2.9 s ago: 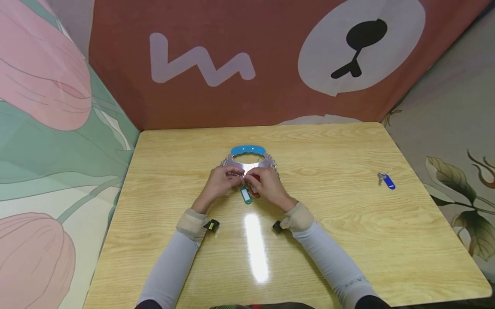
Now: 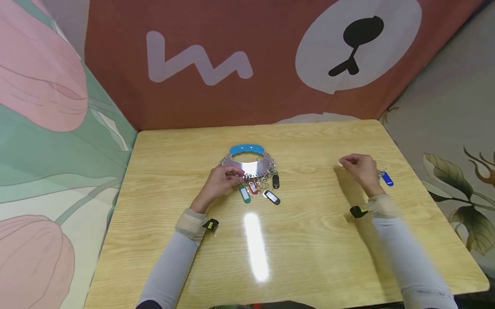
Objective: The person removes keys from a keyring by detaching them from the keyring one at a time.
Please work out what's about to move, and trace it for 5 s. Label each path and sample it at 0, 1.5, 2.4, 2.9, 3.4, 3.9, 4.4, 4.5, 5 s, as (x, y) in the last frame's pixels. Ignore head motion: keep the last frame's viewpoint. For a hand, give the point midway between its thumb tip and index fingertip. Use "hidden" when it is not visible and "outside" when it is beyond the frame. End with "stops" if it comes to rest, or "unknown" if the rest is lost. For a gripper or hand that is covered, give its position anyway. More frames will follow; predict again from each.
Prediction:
key with green tag: (244, 193) (244, 193) (245, 196) (247, 187) (247, 184) (252, 180) (253, 178) stops
right hand: (343, 160) (324, 164) (247, 192) (249, 193) (249, 188) (252, 184) (248, 181) (249, 180) (251, 174)

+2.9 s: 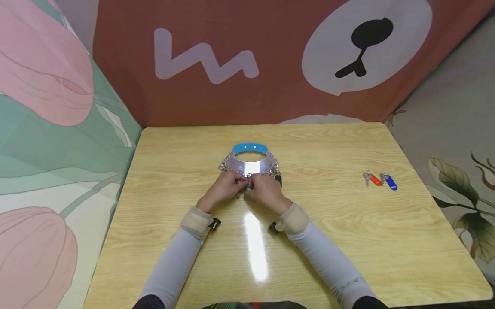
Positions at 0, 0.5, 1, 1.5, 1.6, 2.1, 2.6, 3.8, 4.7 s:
key with green tag: (250, 186) (250, 184) (255, 180) (256, 177) stops
left hand: (249, 186) (246, 182) (250, 177) (251, 177) (251, 176) (249, 176) (250, 173) stops
right hand: (252, 192) (252, 187) (255, 183) (251, 180) (252, 179) (254, 173) (254, 175) stops

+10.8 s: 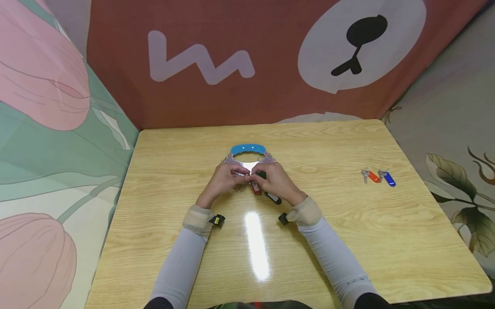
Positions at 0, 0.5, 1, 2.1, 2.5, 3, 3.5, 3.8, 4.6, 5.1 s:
key with green tag: (260, 176) (260, 175) (260, 175) (262, 173) (265, 170) (281, 166) (324, 169) (346, 174) (351, 175) (354, 177)
right hand: (251, 178) (254, 177) (253, 177) (255, 173) (259, 168) (278, 161) (324, 163) (347, 167) (342, 166) (272, 188)

